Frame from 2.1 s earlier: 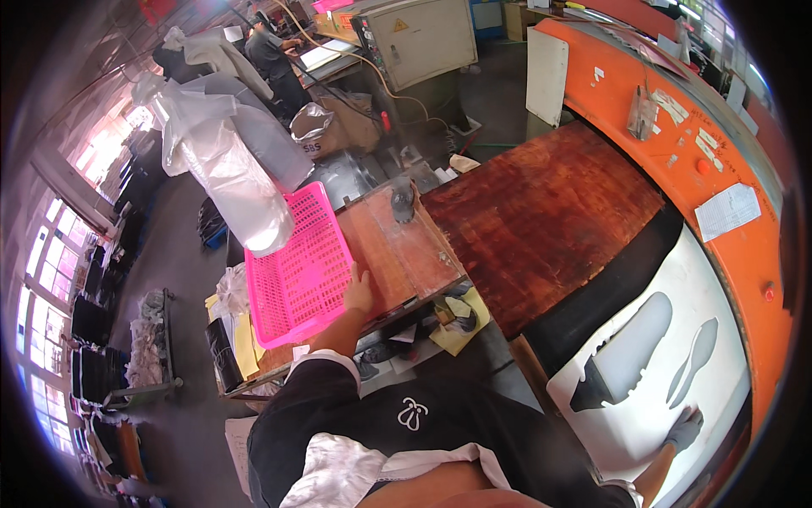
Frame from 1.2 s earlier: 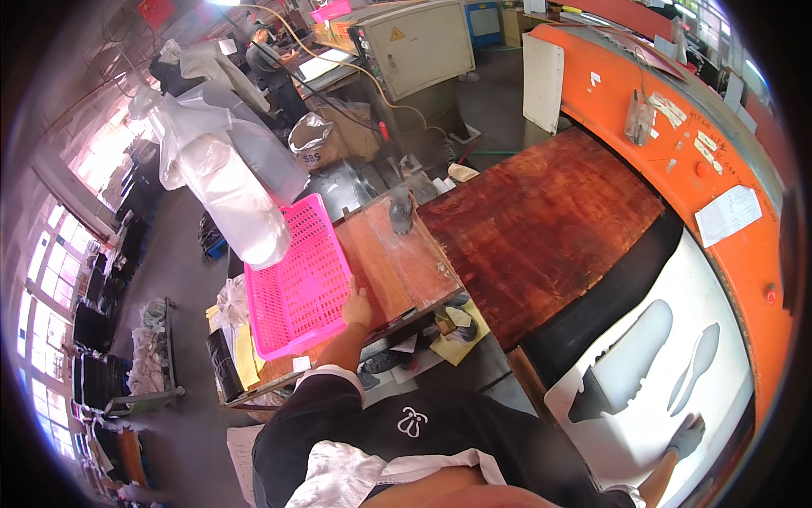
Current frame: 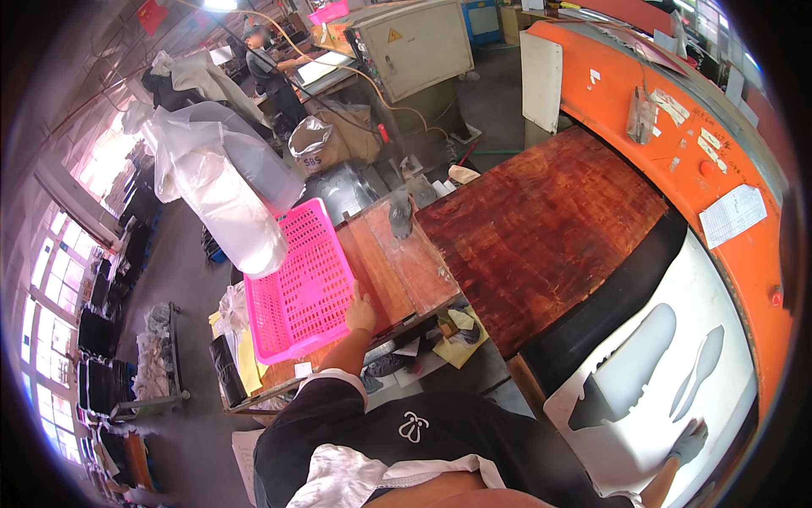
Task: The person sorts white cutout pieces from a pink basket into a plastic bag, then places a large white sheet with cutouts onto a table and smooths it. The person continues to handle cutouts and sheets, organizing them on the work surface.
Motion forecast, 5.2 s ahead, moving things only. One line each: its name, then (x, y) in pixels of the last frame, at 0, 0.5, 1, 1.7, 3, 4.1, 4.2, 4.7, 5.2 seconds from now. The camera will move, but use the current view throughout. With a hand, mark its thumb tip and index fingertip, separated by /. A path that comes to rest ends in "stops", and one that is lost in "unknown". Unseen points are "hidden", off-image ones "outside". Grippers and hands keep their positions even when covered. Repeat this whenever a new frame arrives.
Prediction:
left hand: (368, 302)/(366, 302) (364, 306)/(363, 305) (386, 288)/(383, 266) unknown

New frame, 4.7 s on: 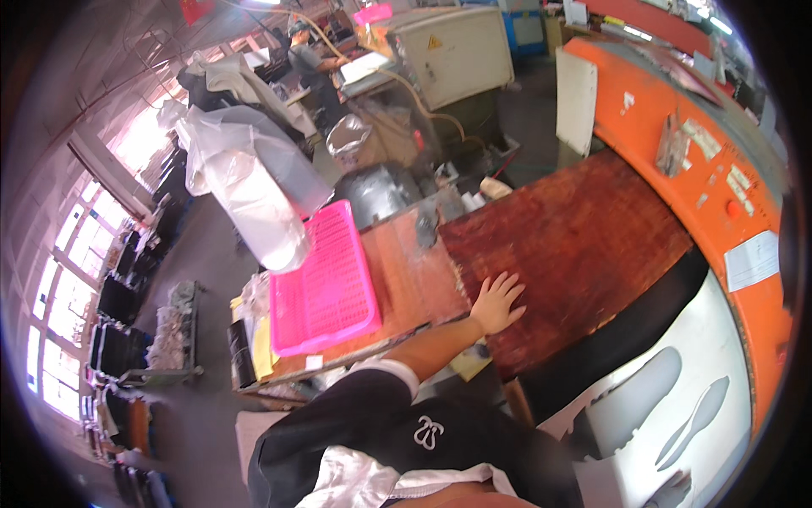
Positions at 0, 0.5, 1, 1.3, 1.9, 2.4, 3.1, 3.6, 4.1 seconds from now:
left hand: (522, 311)/(521, 286) (522, 310)/(521, 287) (501, 262)/(506, 232) (380, 121)/(365, 105) (357, 139)/(351, 125) (384, 182)/(386, 167) (385, 191)/(388, 181) stops
right hand: (681, 475)/(686, 480) (680, 477)/(686, 478) (713, 405)/(718, 400) (607, 287)/(613, 266) (542, 290)/(548, 267) (523, 287)/(534, 271) stops

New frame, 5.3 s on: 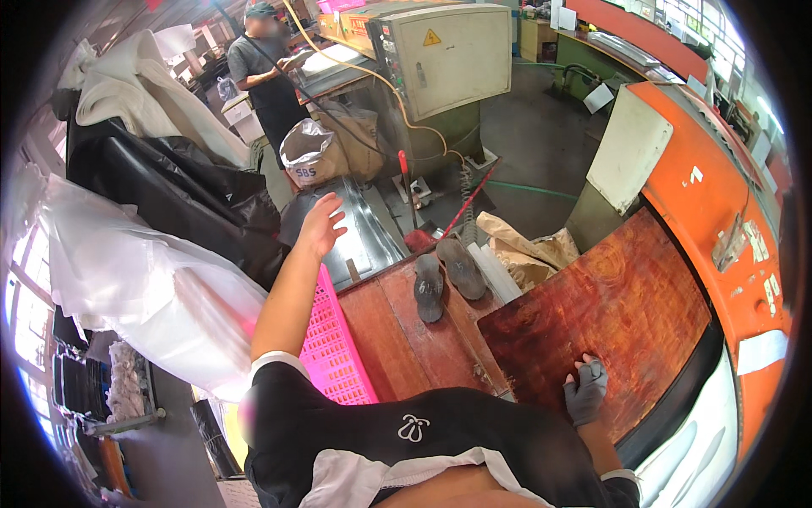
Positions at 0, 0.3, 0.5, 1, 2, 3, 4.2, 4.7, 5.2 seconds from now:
sole-shaped metal cutting die: hidden (283, 74) (283, 74) (283, 74) (283, 74) (283, 74) (299, 137) (348, 177) (599, 319)
left hand: (340, 201)/(335, 193) (339, 205)/(336, 200) (342, 209)/(342, 207) (333, 201)/(338, 211) (319, 189)/(332, 195) (282, 199)/(292, 209) (293, 173)/(311, 159) (358, 208)/(401, 199) (545, 337)/(586, 357)
right hand: (571, 379)/(579, 368) (572, 379)/(579, 367) (573, 379)/(579, 368) (576, 382)/(585, 365) (578, 384)/(587, 366) (589, 377)/(603, 359) (532, 332)/(545, 310) (523, 319)/(537, 297) (591, 363)/(632, 335)

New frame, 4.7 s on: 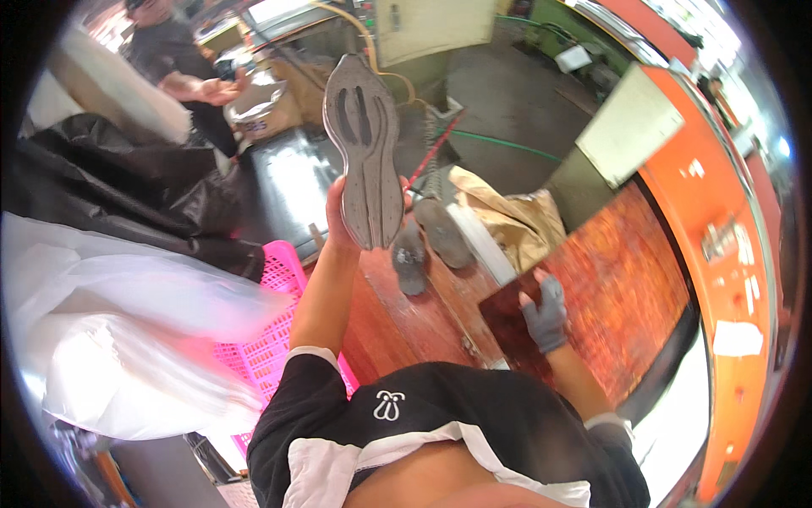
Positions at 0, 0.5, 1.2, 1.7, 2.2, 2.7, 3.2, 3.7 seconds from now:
sole-shaped metal cutting die: (364, 152) (686, 398) hidden (689, 497) (692, 493) (683, 497) (685, 475) (682, 475)
left hand: (338, 176)/(392, 164) (579, 342)/(602, 350) (663, 472)/(655, 482) (680, 459)/(671, 474) (662, 467)/(680, 447) (669, 463)/(680, 471) (672, 449)/(688, 443) (639, 471)/(650, 459)
right hand: (524, 298)/(538, 275) (611, 360)/(652, 336) outside/(655, 500) outside/(649, 503) outside/(647, 505) (647, 497)/(672, 481) (649, 482)/(669, 470) (670, 474)/(675, 465)

